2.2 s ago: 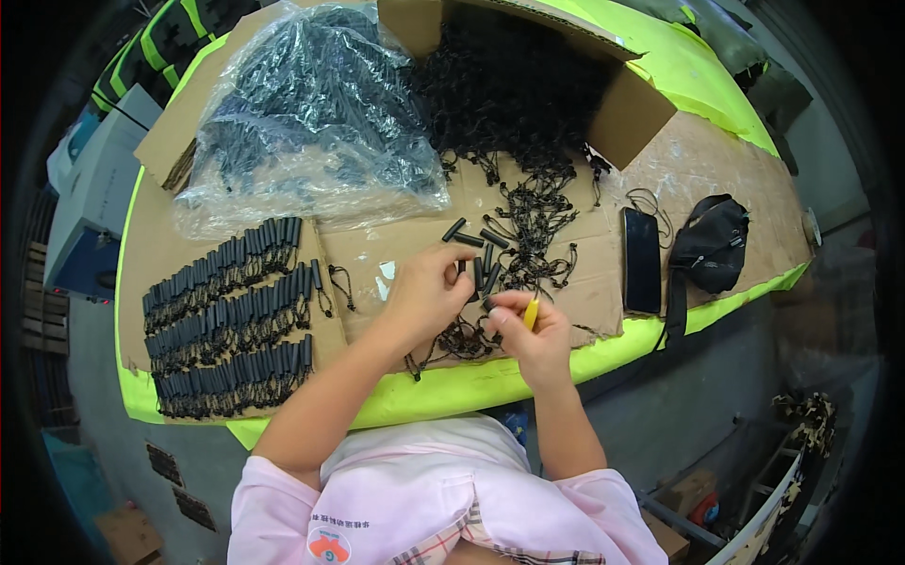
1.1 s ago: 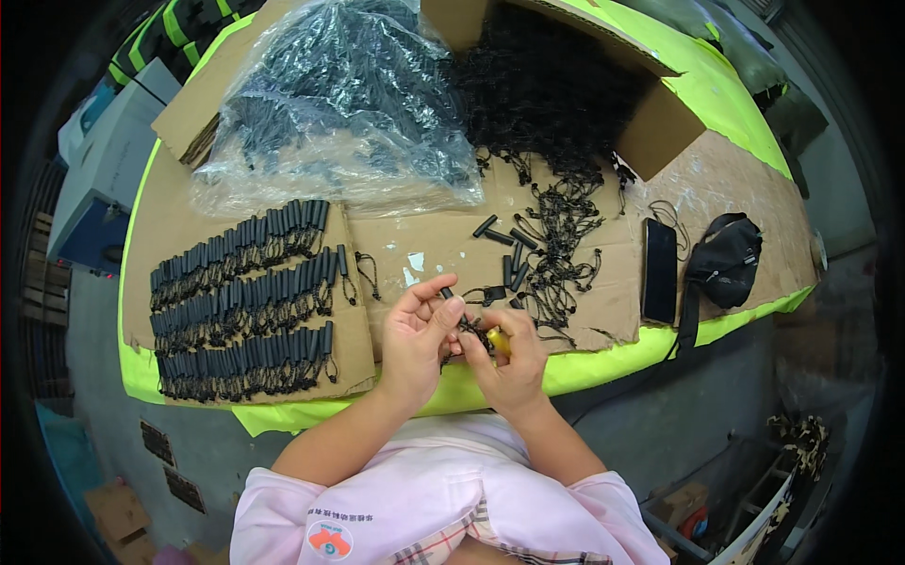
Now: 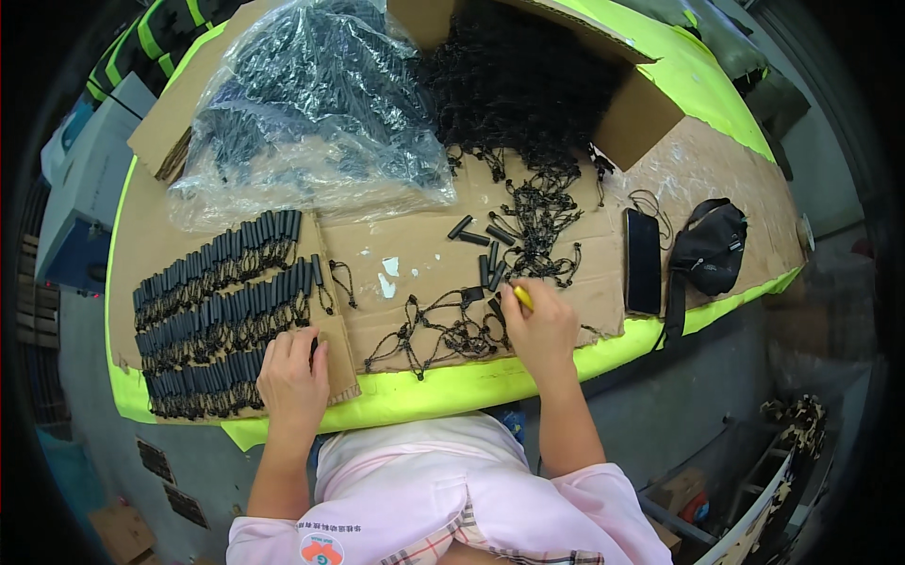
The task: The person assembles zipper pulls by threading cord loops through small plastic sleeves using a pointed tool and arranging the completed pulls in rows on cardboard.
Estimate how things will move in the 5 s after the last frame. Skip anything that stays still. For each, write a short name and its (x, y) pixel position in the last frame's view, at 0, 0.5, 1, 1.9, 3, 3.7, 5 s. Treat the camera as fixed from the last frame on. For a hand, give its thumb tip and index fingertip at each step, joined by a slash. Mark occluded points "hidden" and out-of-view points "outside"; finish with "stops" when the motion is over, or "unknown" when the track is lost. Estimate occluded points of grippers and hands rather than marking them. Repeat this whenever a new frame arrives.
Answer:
yellow-handled awl: (522, 295) (504, 273) (518, 322) (487, 341) hidden (539, 286) (505, 332)
black plastic sleeve: (484, 270) (481, 279) (478, 289) (448, 307) (431, 307) (315, 357) (321, 356)
black plastic sleeve: (474, 239) (474, 239) (474, 239) (474, 239) (474, 239) (474, 239) (469, 289)
black cord loop: hidden hidden (490, 316) (461, 328) (448, 332) hidden (318, 387)
black cord loop: hidden hidden hidden hidden hidden (521, 267) (479, 314)
left hand: (320, 348)/(314, 331) (475, 267)/(465, 251) (474, 286)/(481, 267) (448, 302)/(446, 278) (442, 313)/(418, 293) (335, 360)/(303, 318) (470, 290)/(472, 267)
right hand: (505, 292)/(514, 286) (498, 278)/(510, 269) (490, 321)/(492, 308) (463, 335)/(468, 322) (459, 336)/(457, 305) (520, 281)/(527, 264) (478, 326)/(490, 319)

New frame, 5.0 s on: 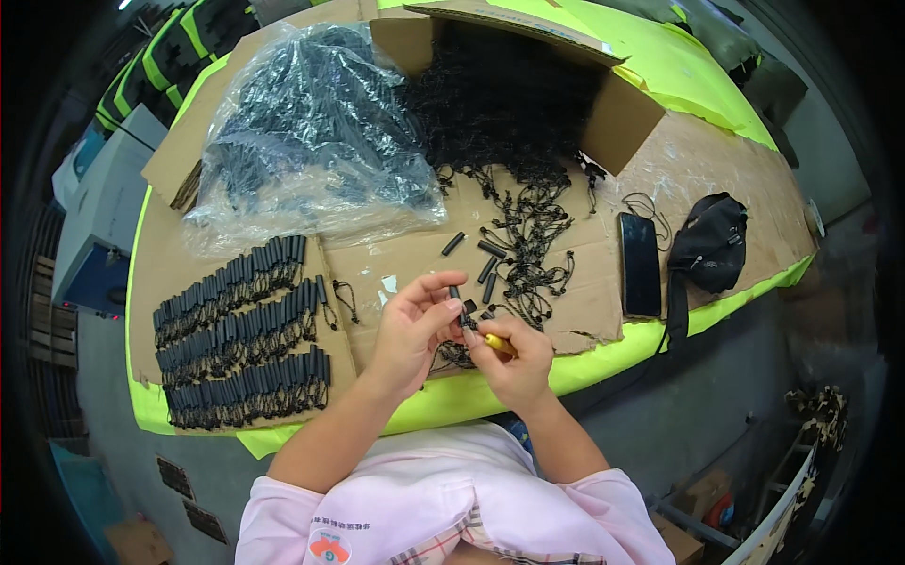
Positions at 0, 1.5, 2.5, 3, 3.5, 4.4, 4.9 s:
yellow-handled awl: (496, 342) (470, 355) (460, 360) (538, 229) (550, 207) (486, 313) (490, 323)
black plastic sleeve: (457, 301) (424, 333) (322, 361) stops
black plastic sleeve: (452, 243) (452, 243) (452, 243) (452, 243) (449, 256) (442, 285) (425, 285)
black cord loop: (470, 325) (448, 351) hidden hidden hidden (326, 397) (326, 397)
left hand: (458, 302)/(461, 281) (433, 340)/(430, 306) (343, 360)/(335, 342) (407, 305)/(402, 285) (447, 255)/(454, 230) (448, 296)/(440, 268) (428, 290)/(420, 276)
right hand: (470, 337)/(482, 330) (447, 360)/(450, 348) (445, 364)/(449, 334) (530, 225)/(533, 214) (538, 205)/(543, 196) (455, 316)/(455, 311) (467, 332)/(462, 306)

